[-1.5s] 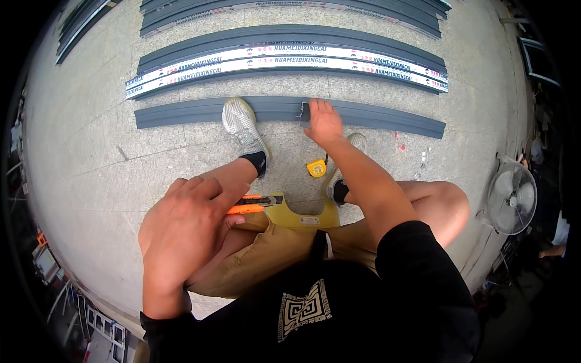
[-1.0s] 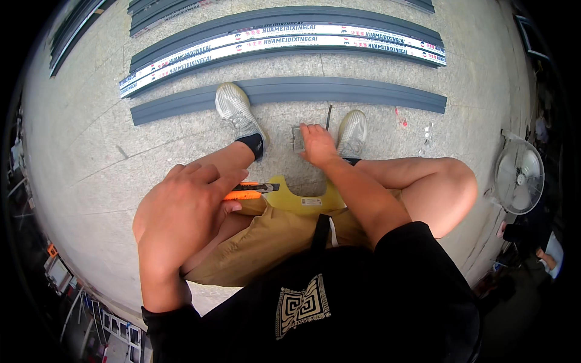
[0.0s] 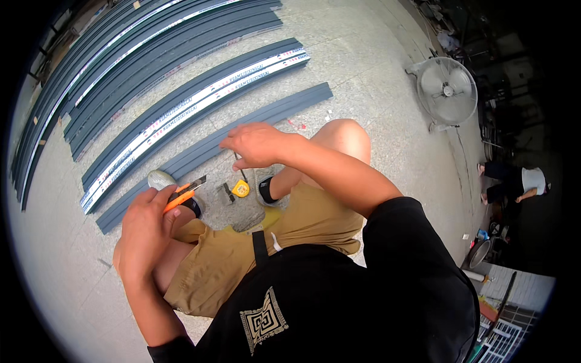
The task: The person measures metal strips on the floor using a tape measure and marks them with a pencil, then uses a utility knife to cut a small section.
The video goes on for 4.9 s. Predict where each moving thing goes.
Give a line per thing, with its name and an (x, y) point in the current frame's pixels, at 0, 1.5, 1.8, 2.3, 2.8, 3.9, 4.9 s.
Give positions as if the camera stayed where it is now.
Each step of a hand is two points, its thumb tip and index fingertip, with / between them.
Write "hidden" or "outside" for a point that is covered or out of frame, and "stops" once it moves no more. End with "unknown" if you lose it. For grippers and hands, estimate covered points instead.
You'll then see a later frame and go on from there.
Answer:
orange utility knife: (182, 196) (228, 157) (194, 171) (207, 187) (231, 138) (278, 50) (277, 47)
long gray metal strip: (211, 145) (211, 145) (211, 145) (211, 145) (211, 145) (202, 148) (200, 156)
left hand: (175, 210)/(172, 188) (234, 176)/(216, 150) (200, 196)/(181, 156) (219, 192)/(198, 169) (200, 189)/(191, 162) (175, 166)/(168, 146) (172, 170)/(165, 150)
right hand: (239, 165)/(225, 145) (289, 131)/(291, 118) (267, 135)/(269, 120) (257, 214)/(234, 185) (238, 189)/(236, 170) (268, 55)/(269, 61) (265, 55)/(270, 59)

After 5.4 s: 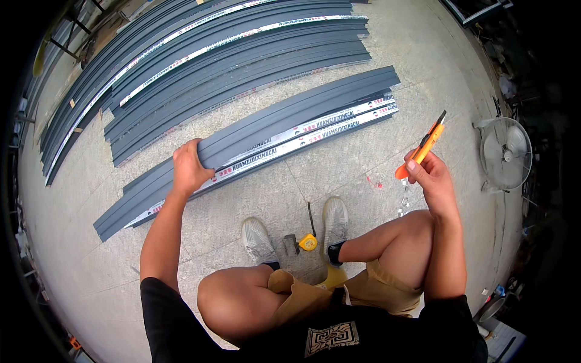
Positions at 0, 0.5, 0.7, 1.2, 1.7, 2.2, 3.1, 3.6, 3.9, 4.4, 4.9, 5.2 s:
orange utility knife: (423, 149) (407, 118) (402, 120) (406, 133) (406, 136) (411, 136) (424, 161) (411, 161) (415, 163) (418, 167) (420, 170) (420, 180)
long gray metal strip: (241, 136) (232, 102) (237, 104) (238, 111) stops
long gray metal strip: (250, 144) (250, 144) (250, 144) (250, 144) (245, 127) (248, 126) (269, 195) (265, 196) (271, 190) (277, 185) (278, 188) (282, 193)
left hand: (209, 166)/(199, 139) (206, 132)/(198, 107) (208, 127)/(202, 102) (216, 131)/(209, 122) (229, 145)/(216, 126) (225, 140)/(212, 128) (247, 214)/(232, 199) (251, 208)/(241, 194) (250, 207)/(238, 190) (241, 214)/(237, 190) (235, 219)/(235, 194) (247, 235)/(245, 217)
right hand: (407, 160)/(405, 159) (399, 146)/(400, 146) (398, 145)/(400, 143) (401, 148)/(404, 148) (403, 152)/(404, 150) (403, 154)/(406, 151) (414, 170)/(414, 166) (401, 171)/(402, 166) (402, 174)/(403, 168) (401, 172)/(401, 170) (400, 174)/(400, 170) (397, 179)/(396, 173)

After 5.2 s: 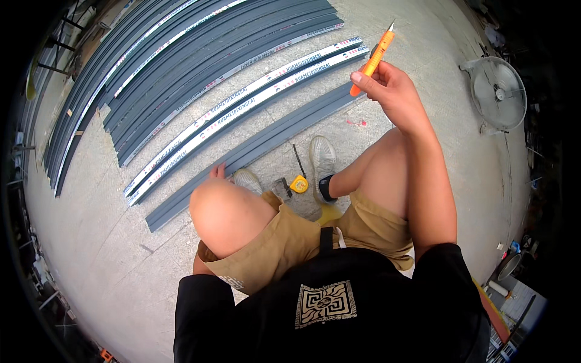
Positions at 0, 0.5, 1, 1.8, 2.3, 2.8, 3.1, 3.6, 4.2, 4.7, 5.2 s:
orange utility knife: (373, 61) (363, 87) (358, 84) (324, 100) (289, 137) (293, 177) (292, 168) (282, 173) stops
small metal profile offcut: (282, 188) (282, 188) (282, 188) (282, 188) (282, 188) (282, 188) (282, 188) (287, 186) (261, 158) (255, 155) (250, 158)
left hand: (232, 194)/(228, 175) (213, 224)/(201, 215) (163, 238)/(158, 230) (205, 198)/(206, 190) (200, 200)/(198, 192) (212, 200)/(209, 193) (224, 201)/(218, 188) (235, 208)/(225, 195) (244, 219)/(230, 200) (244, 228)/(229, 202) (246, 229)/(229, 201)
right hand: (351, 73)/(356, 76) (339, 90)/(347, 89) (329, 101)/(339, 89) (317, 115)/(331, 103) (287, 140)/(294, 130) (304, 190)/(310, 177) (309, 171)/(309, 164) (297, 196)/(290, 178) (281, 163)/(264, 144) (278, 160)/(262, 140) (277, 159)/(260, 140)

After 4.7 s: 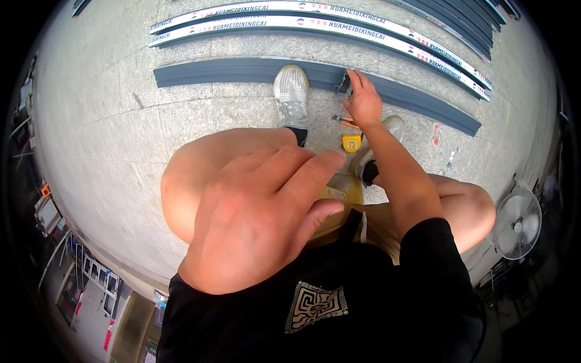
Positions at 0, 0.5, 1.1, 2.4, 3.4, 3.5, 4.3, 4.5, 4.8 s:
left hand: (324, 205)/(335, 156) (329, 210)/(339, 157) (317, 196)/(324, 151) (346, 207)/(356, 154) (342, 215)/(354, 166) (341, 214)/(353, 165) (337, 210)/(347, 161) (330, 214)/(334, 158) (206, 63)/(226, 56)
right hand: (346, 100)/(348, 69) (345, 98)/(345, 67) (348, 91)/(351, 60) (357, 88)/(351, 65) (341, 96)/(346, 62) (341, 96)/(346, 63) (345, 145)/(344, 133) (342, 149)/(345, 134) (334, 129)/(335, 138)

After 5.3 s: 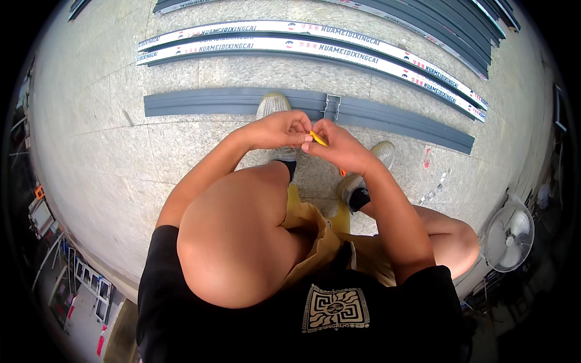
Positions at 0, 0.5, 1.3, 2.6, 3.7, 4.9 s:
yellow tape measure: (319, 139) (411, 130) (357, 100) (398, 95) (414, 96) (421, 94)
left hand: (309, 139)/(306, 134) (166, 85)/(164, 84) (205, 89)/(214, 92) (324, 129)/(322, 111) (327, 128)/(327, 115) (326, 126)/(328, 113)
right hand: (301, 144)/(311, 138) (413, 126)/(418, 128) (379, 101)/(391, 101) (368, 98)/(378, 98) stops

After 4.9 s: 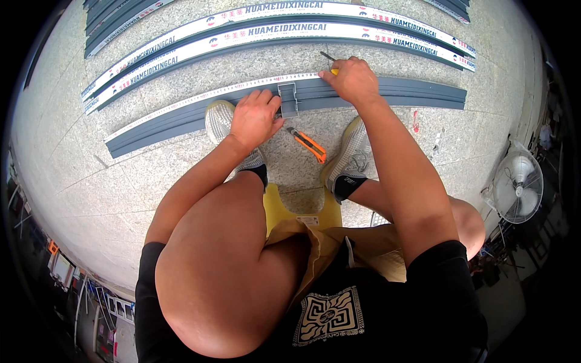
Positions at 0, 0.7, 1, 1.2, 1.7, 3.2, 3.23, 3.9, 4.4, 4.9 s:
yellow tape measure: (335, 70) (337, 66) (348, 85) (342, 123) (364, 100) (319, 93) (319, 93) (314, 90) (233, 79) (202, 94)
right hand: (321, 72)/(335, 68) (323, 68)/(338, 66) (326, 85)/(335, 89) (331, 95)/(329, 104) (388, 91)/(371, 83) (344, 83)/(327, 77) (344, 83)/(327, 77) (340, 81)/(317, 75) (264, 70)/(237, 70) (238, 76)/(212, 80)

